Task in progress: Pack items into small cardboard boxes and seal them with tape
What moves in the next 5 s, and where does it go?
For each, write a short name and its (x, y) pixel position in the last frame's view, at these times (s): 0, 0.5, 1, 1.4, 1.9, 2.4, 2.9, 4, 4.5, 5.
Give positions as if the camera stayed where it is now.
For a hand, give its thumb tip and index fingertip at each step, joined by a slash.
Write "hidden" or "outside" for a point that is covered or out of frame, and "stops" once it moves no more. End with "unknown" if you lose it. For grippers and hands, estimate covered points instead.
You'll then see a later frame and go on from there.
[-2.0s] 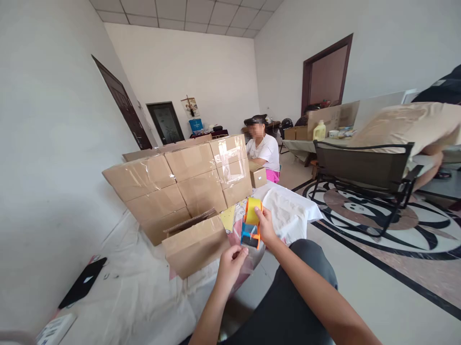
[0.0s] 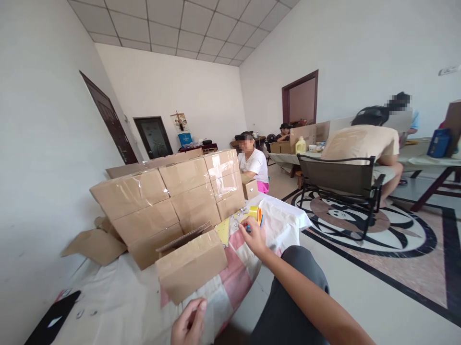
small cardboard box: (191, 265) (191, 265) (191, 265) (191, 265) (191, 265) (193, 258) (193, 258) (181, 257) hidden hidden
strip of clear tape: hidden (210, 294) (211, 292) (211, 292) (200, 241) (189, 235) (190, 243) (179, 248) stops
right hand: (240, 226)/(242, 230) (211, 298)/(216, 300) (214, 279)/(218, 288) (214, 280)/(211, 286) (222, 242)/(215, 246) (192, 233)/(196, 234) (197, 237)/(200, 233) (238, 215)/(238, 212) (230, 209)/(231, 207) (236, 208)/(237, 208)

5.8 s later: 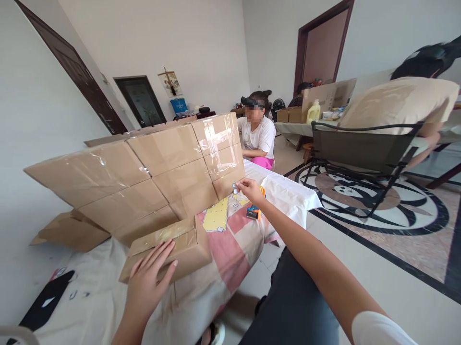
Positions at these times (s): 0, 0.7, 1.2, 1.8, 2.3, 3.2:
small metal cutter: (236, 187) (206, 235) (204, 233) (206, 237) stops
right hand: (235, 183)/(237, 188) (205, 238)/(206, 238) (201, 240)/(206, 234) (206, 248)/(198, 240) (206, 251)/(197, 237) (204, 260)/(196, 237)

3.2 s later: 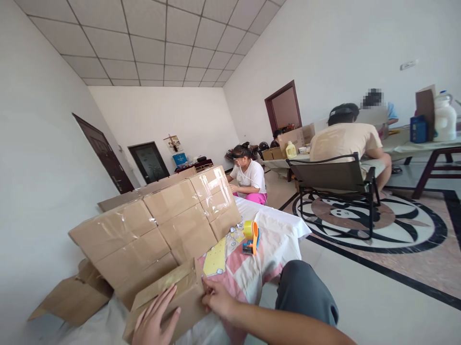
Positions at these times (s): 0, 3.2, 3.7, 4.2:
left hand: (174, 308)/(176, 289) (201, 275)/(192, 267) stops
right hand: (204, 305)/(195, 282) (201, 287)/(194, 287) unknown

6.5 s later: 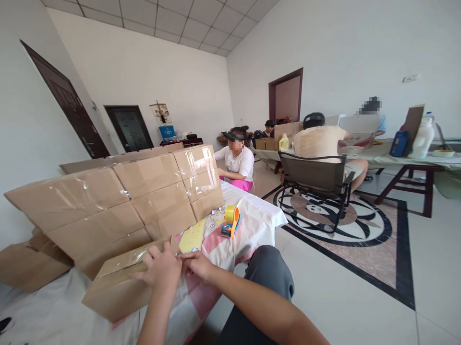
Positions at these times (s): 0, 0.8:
right hand: (181, 265)/(174, 262) (183, 258)/(181, 253)

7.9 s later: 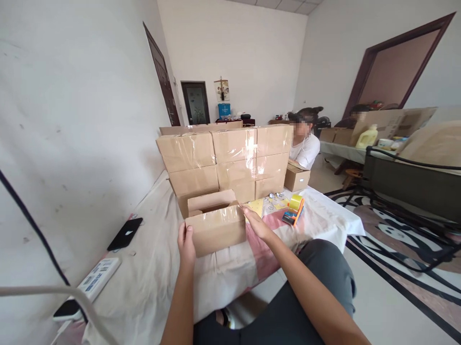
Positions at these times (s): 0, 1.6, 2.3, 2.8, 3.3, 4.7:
tape dispenser with yellow roll: (293, 211) (271, 216) (296, 219) (314, 221) (294, 220) (289, 216)
strip of clear tape: hidden hidden hidden hidden (266, 253) (235, 216)
left hand: (189, 226)/(188, 217) (253, 230)/(251, 226) (278, 256)/(277, 259) (260, 260)/(258, 259) (268, 259)/(265, 261) (226, 233)/(218, 211)
right hand: (241, 210)/(234, 205) (272, 206)/(269, 211) unknown

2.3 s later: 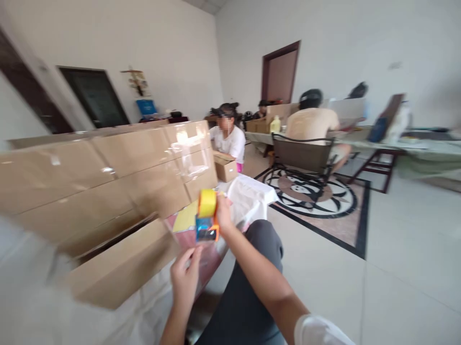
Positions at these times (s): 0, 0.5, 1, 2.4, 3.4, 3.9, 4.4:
tape dispenser with yellow roll: (219, 209) (234, 205) (223, 209) (218, 207) stops
small cardboard box: (122, 264) (122, 264) (122, 264) (136, 253) (133, 250) stops
strip of clear tape: hidden hidden (195, 255) (152, 233) (133, 233) stops
left hand: (202, 253)/(203, 256) (191, 265)/(191, 264) (196, 260)/(196, 263) (150, 255)/(135, 235) (149, 249)/(149, 234) (152, 244)/(150, 231) (152, 244)/(149, 229)

